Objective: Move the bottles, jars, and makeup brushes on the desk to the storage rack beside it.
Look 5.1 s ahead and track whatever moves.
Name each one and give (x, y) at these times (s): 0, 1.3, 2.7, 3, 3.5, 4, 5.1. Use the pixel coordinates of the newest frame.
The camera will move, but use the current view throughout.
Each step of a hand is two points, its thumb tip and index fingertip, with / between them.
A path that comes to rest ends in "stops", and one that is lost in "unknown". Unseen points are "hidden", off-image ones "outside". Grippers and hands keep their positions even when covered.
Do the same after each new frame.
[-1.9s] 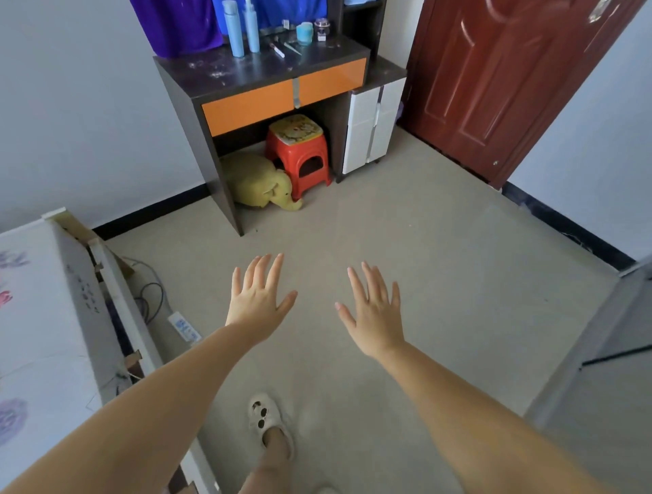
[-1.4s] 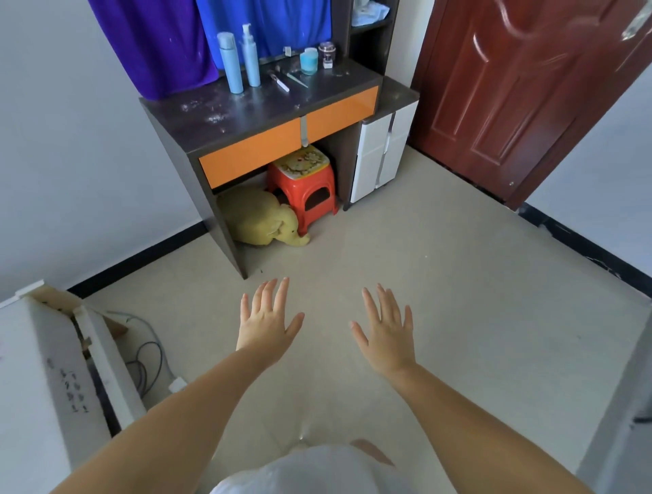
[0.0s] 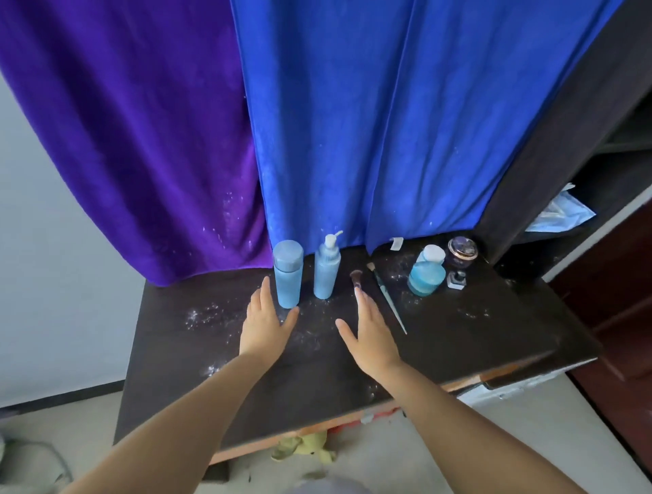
light blue capped bottle: (288, 274) (607, 233) outside outside outside stops
light blue pump bottle: (326, 269) outside outside outside outside stops
teal jar: (426, 278) (426, 278) (426, 278) (426, 278) (426, 278) (428, 274) outside
small square bottle with dark cap: (456, 279) hidden hidden hidden hidden (460, 277) outside
left hand: (295, 308)/(265, 276) (623, 246)/(594, 223) (650, 94)/(622, 80) outside/(622, 79) (642, 171)/(644, 151) (445, 283)/(416, 260) outside
right hand: (337, 318)/(357, 286) outside outside (649, 97)/outside outside/(650, 141) (459, 284)/(452, 265) outside

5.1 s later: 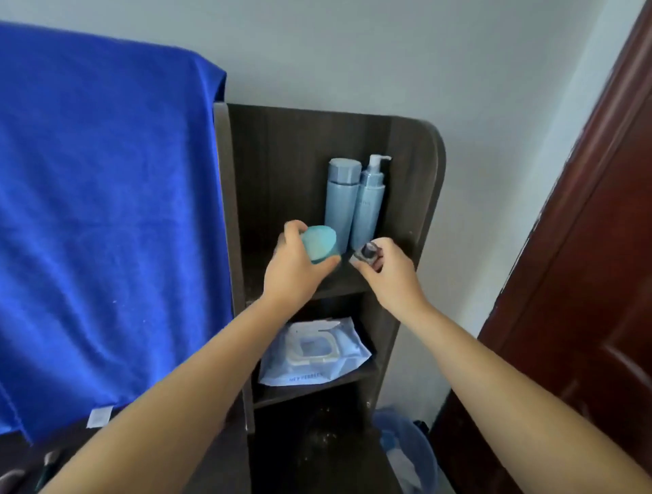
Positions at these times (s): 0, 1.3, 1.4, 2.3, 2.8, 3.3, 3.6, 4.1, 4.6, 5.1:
small square bottle with dark cap: (366, 255) hidden hidden (357, 241) stops
white-handled makeup brush: (10, 481) outside outside (263, 289) (263, 247) (268, 278) stops
green-handled makeup brush: (47, 469) outside outside (304, 273) (282, 242) (303, 276) stops
white jar with blue band: (155, 430) (155, 430) (155, 430) (155, 430) (155, 430) (155, 430) (154, 429) (160, 426) (294, 263) (332, 260)
glass jar with rose-gold lid: (212, 413) (212, 413) (212, 413) (212, 413) (212, 413) (212, 413) (207, 414) (206, 425) (374, 265) (363, 257)
left hand: (340, 259)/(308, 229) outside outside (264, 320)/(265, 282) (272, 270)/(271, 261) (207, 314)/(208, 308) (146, 428)/(127, 403) (162, 430)/(153, 405) (310, 282)/(290, 233) (347, 264)/(321, 241)
right hand: (352, 260)/(366, 256) outside/(44, 489) outside/(43, 486) (303, 283)/(305, 250) (295, 259)/(296, 260) (307, 272)/(297, 264) (192, 438)/(208, 397) (178, 446)/(201, 400) (345, 289)/(368, 237) (351, 272)/(374, 240)

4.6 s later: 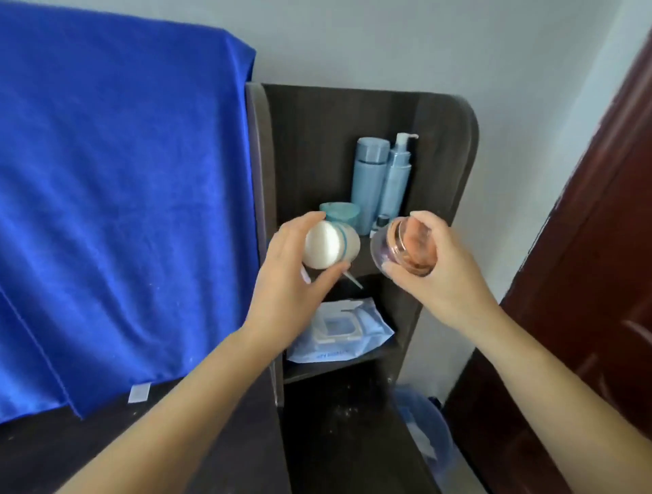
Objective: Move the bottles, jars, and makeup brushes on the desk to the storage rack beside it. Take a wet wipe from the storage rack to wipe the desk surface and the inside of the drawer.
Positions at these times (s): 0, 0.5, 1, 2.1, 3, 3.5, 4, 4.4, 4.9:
white jar with blue band: (331, 244) (358, 243) (356, 244) (356, 244) (356, 244) (356, 244) (356, 244) hidden hidden
glass jar with rose-gold lid: (404, 247) (387, 239) (395, 241) (395, 241) (395, 241) (395, 241) (395, 241) hidden hidden
white wet wipe: hidden hidden hidden hidden (380, 316) (341, 437) (262, 476) outside outside
left hand: (350, 263)/(330, 215) (375, 246)/(347, 224) (342, 334)/(331, 335) (309, 329)/(308, 335) (306, 339)/(316, 343) (330, 447)/(333, 463) outside outside outside
right hand: (381, 269)/(403, 217) (379, 254)/(399, 222) (367, 336)/(360, 336) (334, 325)/(334, 331) (404, 273)/(396, 268) (338, 369)/(337, 376) (248, 488)/(260, 453) outside outside

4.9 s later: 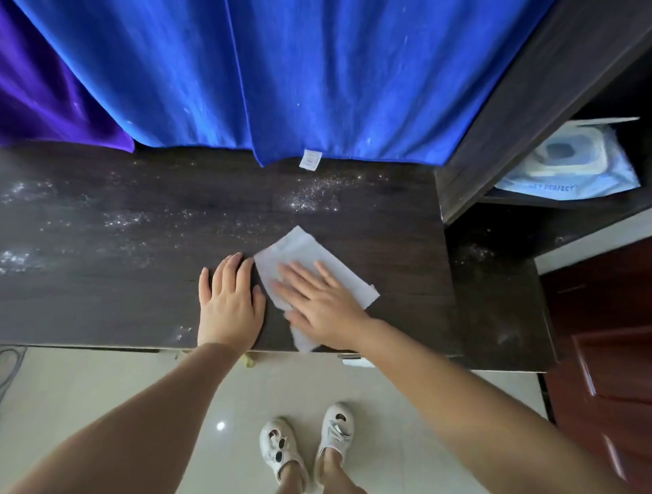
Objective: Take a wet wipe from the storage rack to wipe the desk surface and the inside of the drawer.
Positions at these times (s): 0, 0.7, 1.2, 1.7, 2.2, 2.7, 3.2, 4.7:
white wet wipe: (309, 282) (391, 200) (321, 206) (235, 236) (290, 302) (371, 298) (168, 245) (127, 193)
left hand: (254, 287)/(245, 268) (255, 284)/(246, 268) (254, 286)/(247, 268) (213, 286)/(215, 263) (73, 289)/(85, 269) (37, 283)/(50, 264) (35, 281)/(36, 261) outside
right hand: (289, 312)/(279, 286) (367, 205)/(371, 183) (302, 226)/(291, 203) (212, 265)/(203, 231) (259, 297)/(286, 279) (339, 284)/(357, 280) (138, 265)/(145, 235) (98, 203)/(118, 184)

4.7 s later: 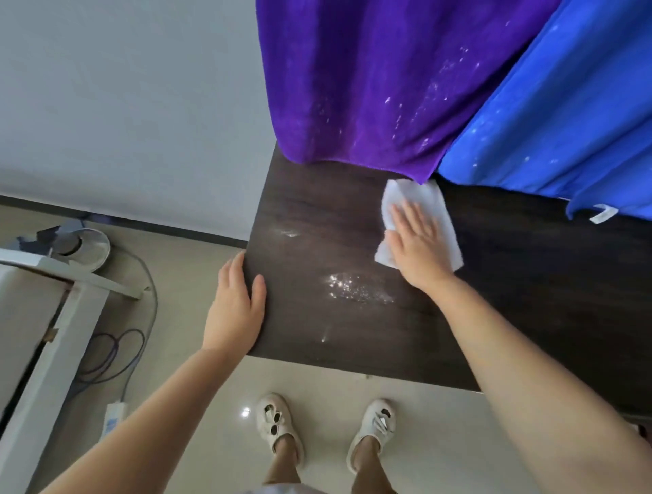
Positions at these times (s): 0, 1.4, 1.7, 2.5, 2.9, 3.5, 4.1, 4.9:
white wet wipe: (418, 224) (260, 313) (286, 221) (321, 289) (488, 337) (469, 338) (598, 374) outside
left hand: (257, 274)/(243, 251) (194, 263)/(242, 266) (227, 260)/(257, 255) (242, 269)/(246, 258) (253, 272)/(244, 261) (254, 275)/(241, 259) (373, 281)/(365, 248) outside
right hand: (394, 232)/(393, 211) (235, 354)/(229, 317) (265, 241)/(253, 213) (286, 296)/(298, 271) (466, 324)/(474, 307) (440, 344)/(442, 320) (643, 365)/(621, 344) outside

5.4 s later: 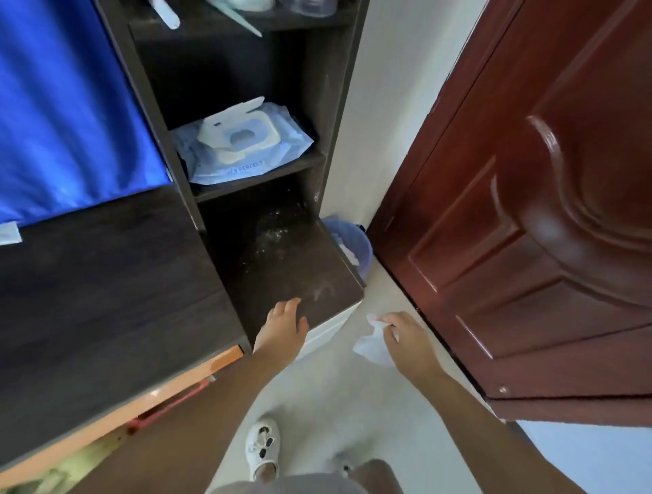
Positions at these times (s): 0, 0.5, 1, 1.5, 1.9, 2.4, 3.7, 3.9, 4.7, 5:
white wet wipe: (374, 343) (331, 279) (325, 259) (322, 248) (330, 272) (281, 219) (240, 241) (240, 226) (237, 233) (233, 224)
left hand: (302, 315)/(297, 295) (282, 317)/(272, 308) (271, 302)/(256, 295) stops
right hand: (391, 328)/(379, 320) (319, 287)/(320, 271) (312, 256)/(312, 239) (313, 246)/(310, 230) (320, 278)/(317, 266) (267, 221)/(269, 204) (230, 252)/(220, 245) (215, 244)/(208, 233) (221, 248)/(218, 244) (212, 232)/(206, 221)

